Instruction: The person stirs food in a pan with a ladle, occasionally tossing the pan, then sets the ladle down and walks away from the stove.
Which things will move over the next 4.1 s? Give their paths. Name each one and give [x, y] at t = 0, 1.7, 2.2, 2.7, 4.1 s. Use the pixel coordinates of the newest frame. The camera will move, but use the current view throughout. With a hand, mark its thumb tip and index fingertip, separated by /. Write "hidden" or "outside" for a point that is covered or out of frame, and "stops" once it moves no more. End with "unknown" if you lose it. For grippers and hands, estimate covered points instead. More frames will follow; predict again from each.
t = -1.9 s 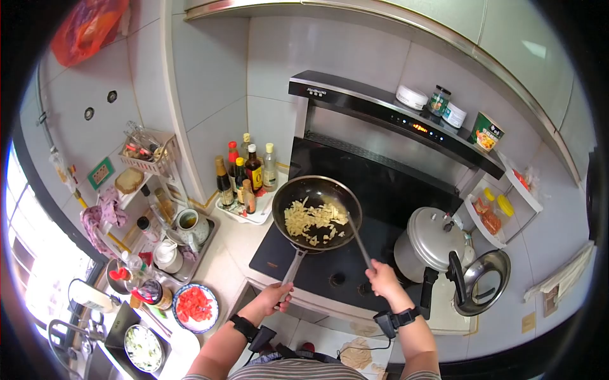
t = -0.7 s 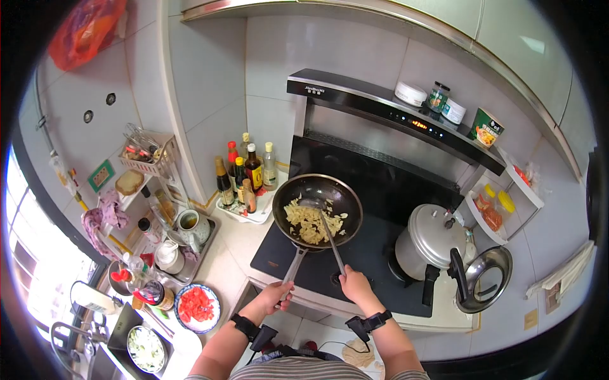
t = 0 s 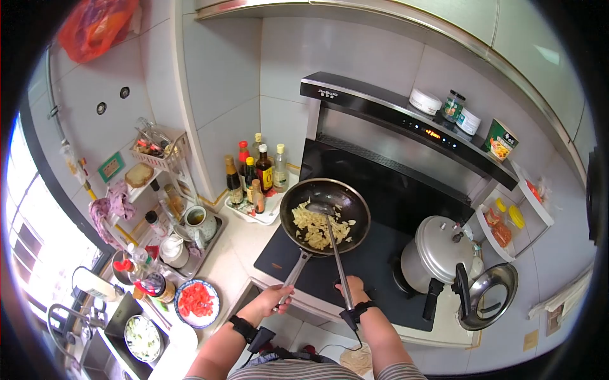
black frying pan: [324, 217] [321, 219] [324, 223] [317, 252] [319, 228]
long steel ladle: [335, 247] [370, 248] [417, 238] [407, 237] [398, 233]
left hand: [292, 286]/[292, 294] [307, 280]/[297, 283] [295, 286]/[287, 290] [264, 314]/[256, 317] [293, 284]/[283, 291]
right hand: [335, 287]/[342, 285] [369, 309]/[368, 307] [399, 303]/[401, 289] [394, 322]/[398, 303] [389, 307]/[391, 293]

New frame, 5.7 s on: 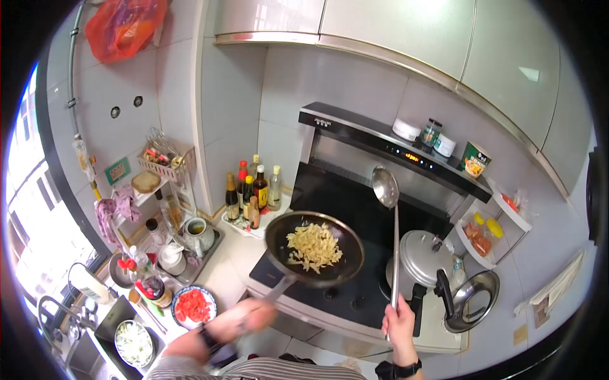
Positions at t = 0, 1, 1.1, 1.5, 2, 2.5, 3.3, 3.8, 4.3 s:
black frying pan: [314, 248] [312, 232] [312, 231] [312, 231] [313, 229] stops
long steel ladle: [396, 242] [350, 252] [348, 252] [337, 252] [346, 260] [336, 254] [327, 250] [334, 230] [326, 228]
left hand: [270, 309]/[271, 311] [289, 289]/[281, 292] [289, 287]/[279, 292] [282, 286]/[288, 291] [284, 291]/[286, 295] stops
right hand: [388, 308]/[393, 291] [350, 296]/[351, 288] [347, 289]/[347, 283] [371, 282]/[367, 270] [376, 294]/[373, 287] [347, 278]/[352, 267] [353, 261]/[343, 260] [360, 211]/[359, 225] [348, 213]/[351, 226]

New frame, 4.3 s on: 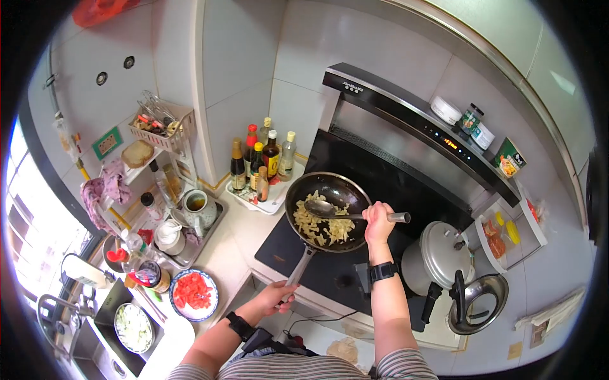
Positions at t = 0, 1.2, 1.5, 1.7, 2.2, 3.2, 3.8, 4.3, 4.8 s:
long steel ladle: [350, 217] [351, 208] [350, 209] [353, 208] [351, 210] [369, 208] [346, 209] stops
right hand: [378, 201]/[380, 217] [371, 189]/[376, 204] [372, 190]/[377, 205] [372, 190]/[379, 203] [365, 194]/[372, 210] [401, 198]/[400, 212] [369, 204]/[373, 219] [375, 202]/[379, 216] [375, 205]/[378, 220]

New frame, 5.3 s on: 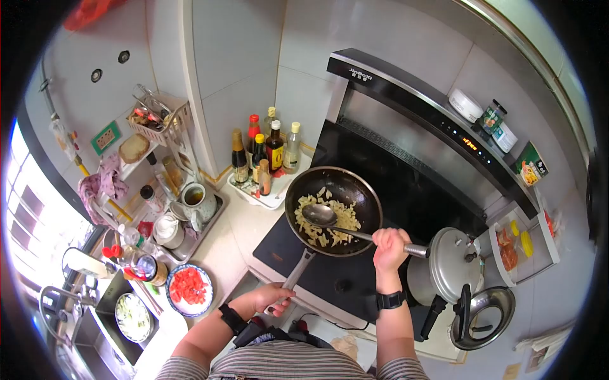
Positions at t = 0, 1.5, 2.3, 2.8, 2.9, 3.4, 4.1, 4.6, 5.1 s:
long steel ladle: [358, 234] [351, 217] [362, 231] [359, 223] [368, 226] [354, 220] [356, 219] [369, 239] [367, 236]
right hand: [396, 228]/[396, 246] [381, 201]/[387, 218] [397, 213]/[403, 231] [392, 199]/[400, 214] [404, 204]/[410, 221] [388, 206]/[394, 222] [386, 203]/[394, 220] [405, 222]/[410, 238] [399, 219]/[406, 236]

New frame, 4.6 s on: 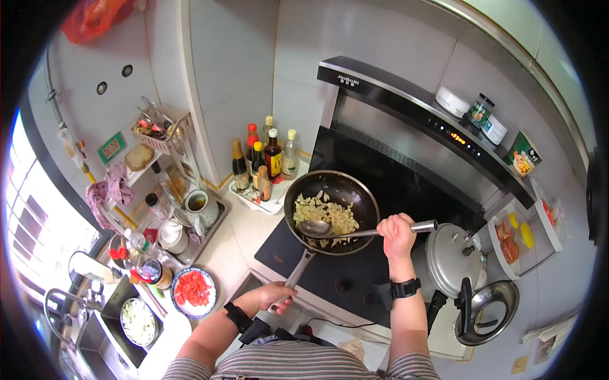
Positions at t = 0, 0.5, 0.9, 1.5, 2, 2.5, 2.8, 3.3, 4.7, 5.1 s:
long steel ladle: [362, 234] [359, 231] [368, 237] [375, 236] [375, 241] [382, 231] [365, 230] [361, 231] [358, 217] [350, 214]
right hand: [396, 216]/[401, 231] [390, 213]/[398, 229] [397, 217]/[406, 235] [418, 211]/[420, 229] [412, 223]/[417, 239] [416, 223]/[417, 240] [376, 229]/[379, 243] [370, 234]/[370, 240] [386, 202]/[390, 218] [360, 207]/[369, 221]

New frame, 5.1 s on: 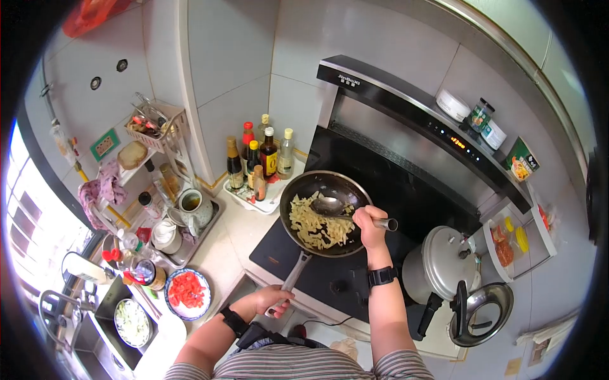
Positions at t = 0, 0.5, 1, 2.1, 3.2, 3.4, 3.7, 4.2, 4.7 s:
long steel ladle: [348, 218] [355, 216] [366, 246] [361, 248] hidden hidden [360, 248] [362, 254] [355, 251]
right hand: [359, 210]/[368, 224] [384, 202]/[385, 219] [376, 250]/[380, 259] [363, 260]/[375, 266] unknown

